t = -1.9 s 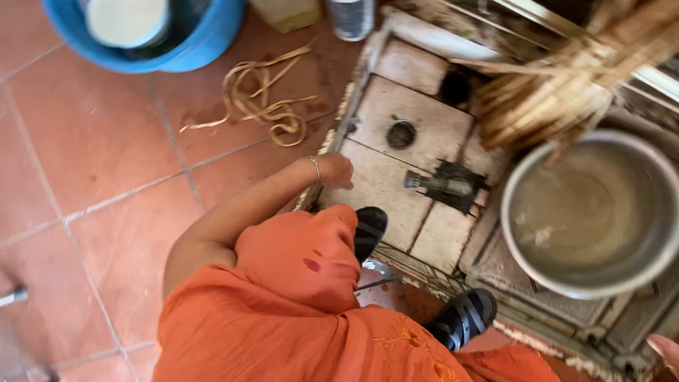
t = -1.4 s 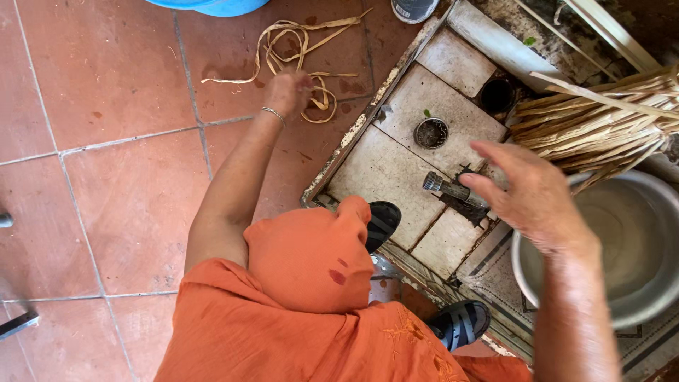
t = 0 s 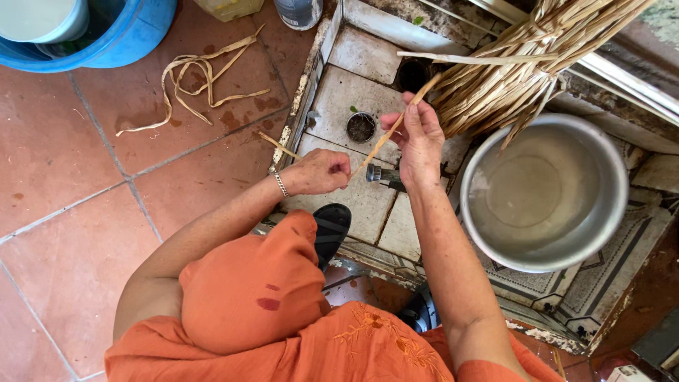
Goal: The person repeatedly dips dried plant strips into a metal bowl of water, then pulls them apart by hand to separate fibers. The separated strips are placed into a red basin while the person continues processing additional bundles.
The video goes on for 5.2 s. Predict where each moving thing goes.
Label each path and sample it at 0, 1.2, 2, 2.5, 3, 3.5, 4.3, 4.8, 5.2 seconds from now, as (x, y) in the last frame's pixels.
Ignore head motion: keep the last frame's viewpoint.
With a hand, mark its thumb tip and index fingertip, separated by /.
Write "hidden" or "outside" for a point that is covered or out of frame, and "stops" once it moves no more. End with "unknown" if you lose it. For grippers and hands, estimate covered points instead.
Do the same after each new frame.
dried plant strip: (382, 141) (462, 152) (495, 192) (447, 176) (494, 182) (511, 173) (508, 182) (441, 140) (497, 160)
round metal drain strainer: (361, 127) (361, 127) (361, 127) (361, 127) (361, 127) (361, 132) (415, 76) stops
left hand: (347, 178)/(346, 175) (383, 166)/(373, 178) (349, 180)/(342, 190) (365, 180)/(355, 184) (337, 157)/(331, 153) (346, 128)/(351, 121) (383, 89)/(375, 88) (285, 96)/(282, 97) (244, 71)/(240, 58)
right hand: (411, 109)/(405, 101) (593, 118)/(573, 104) outside/(676, 192) (480, 121)/(487, 116) (408, 168)/(402, 162) (491, 201)/(494, 198) (501, 223)/(503, 221) (445, 146)/(445, 141) (423, 140)/(423, 138)

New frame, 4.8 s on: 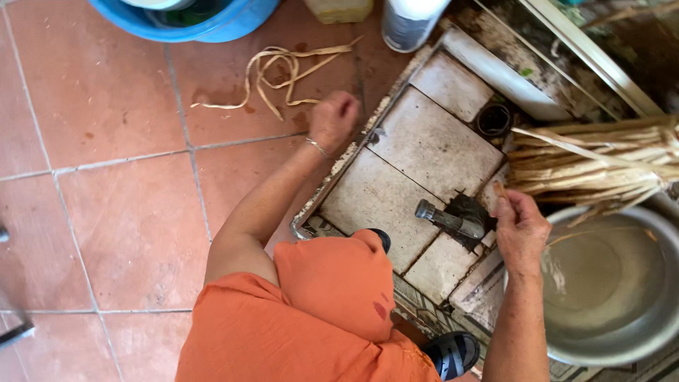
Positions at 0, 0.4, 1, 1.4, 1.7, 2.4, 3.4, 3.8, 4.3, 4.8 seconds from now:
dried plant strip: (501, 193) (557, 235) (536, 233) (527, 230) (536, 230) (541, 224) (525, 224) (511, 228) (517, 230) (507, 229)
dried plant strip: (247, 85) (250, 84) (310, 121) (330, 150) (340, 152) (425, 219) (397, 176) (329, 151) (330, 147) (388, 172)
left hand: (354, 103)/(351, 102) (320, 66)/(321, 53) (391, 120)/(395, 115) (435, 175)/(430, 170) (430, 207)/(425, 210) (394, 212)/(390, 215) (370, 168)/(377, 166) (392, 183)/(390, 169) (316, 123)/(322, 116) (388, 162)/(387, 155)
right hand: (503, 200)/(505, 195) (482, 188)/(482, 184) (444, 169)/(447, 155) (473, 159)/(459, 155) (542, 174)/(528, 173) (672, 254)/(663, 239) (652, 224)/(650, 210) (398, 187)/(392, 177) (449, 173)/(439, 176) (400, 180)/(404, 164)

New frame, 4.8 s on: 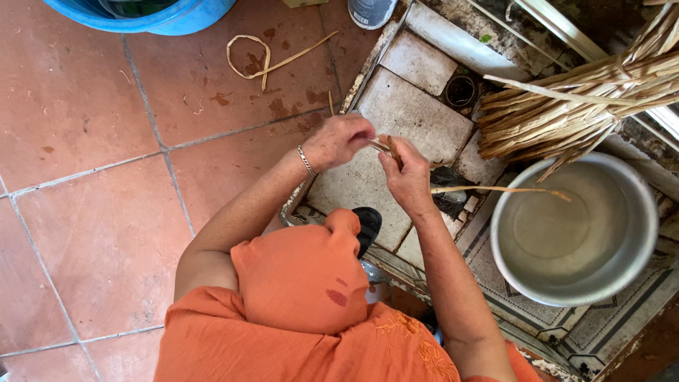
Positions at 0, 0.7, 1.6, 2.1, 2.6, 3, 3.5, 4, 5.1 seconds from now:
dried plant strip: (488, 189) (493, 190) (491, 187) (506, 190) (511, 190) (457, 173) (549, 197) (549, 241) (482, 227)
dried plant strip: (373, 143) (369, 164) hidden hidden hidden hidden hidden hidden hidden
looped dried plant strip: (264, 66) (265, 59) (394, 129) (407, 142) (476, 145) hidden hidden hidden hidden
left hand: (368, 143)/(366, 136) (266, 87)/(266, 68) (390, 141)/(392, 136) (352, 141)/(346, 127) (437, 159)/(445, 158) (420, 179)/(414, 190) (414, 188)/(407, 194) (469, 187)/(457, 184) (463, 195)/(460, 191)
right hand: (382, 158)/(384, 141) (413, 150)/(405, 150) (404, 138)/(404, 134) (448, 133)/(437, 133) (463, 131)/(442, 132) (548, 140)/(531, 147) outside (668, 261)/(659, 253) (524, 238)/(521, 231)

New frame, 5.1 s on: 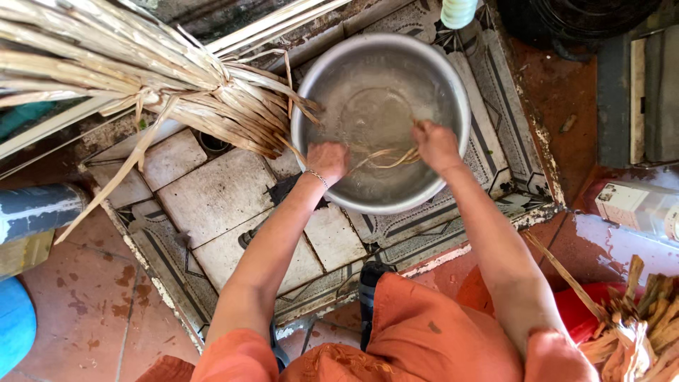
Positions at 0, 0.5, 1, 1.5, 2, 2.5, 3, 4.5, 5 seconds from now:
dried plant strip: (384, 159) (400, 126) (386, 136) (400, 120) (419, 136) (435, 139) (446, 151) (390, 142) (368, 149)
left hand: (344, 158)/(343, 154) (395, 137)/(403, 131) (377, 137)/(389, 140) (392, 143)/(395, 149) (407, 151)/(409, 158) (406, 167)/(408, 175) (379, 191)/(381, 200) (337, 188)/(339, 190) (344, 187)/(347, 167)
right hand: (416, 129)/(411, 125) (406, 127)/(402, 117) (399, 126)/(387, 118) (404, 116)/(391, 126) (445, 86)/(439, 94) (510, 69)/(500, 68) (556, 70)/(534, 70) (446, 100)/(450, 105) (377, 182)/(359, 178)

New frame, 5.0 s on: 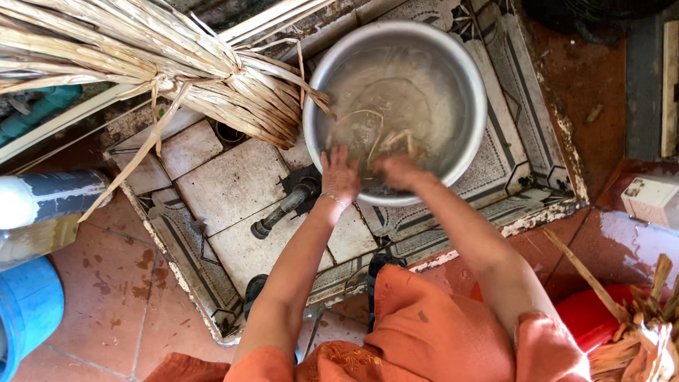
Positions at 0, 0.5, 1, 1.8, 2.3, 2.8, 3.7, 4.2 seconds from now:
dried plant strip: (382, 143) (407, 125) (421, 132) (334, 224) (346, 270) (337, 289) (347, 274) (363, 212)
red plastic basin: (605, 324) (605, 324) (605, 324) (605, 324) (605, 324) (605, 324) (525, 293) (510, 337)
pile of damp plant strips: (642, 345) (642, 345) (642, 345) (642, 345) (642, 345) (642, 345) (535, 288) (530, 335)
left hand: (356, 180)/(360, 161) (358, 164)/(358, 135) (353, 166)/(357, 155) (350, 267)/(346, 220) (361, 272)/(354, 277) (360, 304)/(351, 289) (371, 282)/(361, 276) (369, 237)/(366, 230)
right hand: (390, 177)/(372, 172) (413, 146)/(409, 143) (428, 137)/(426, 133) (341, 228)/(349, 207) outside unknown

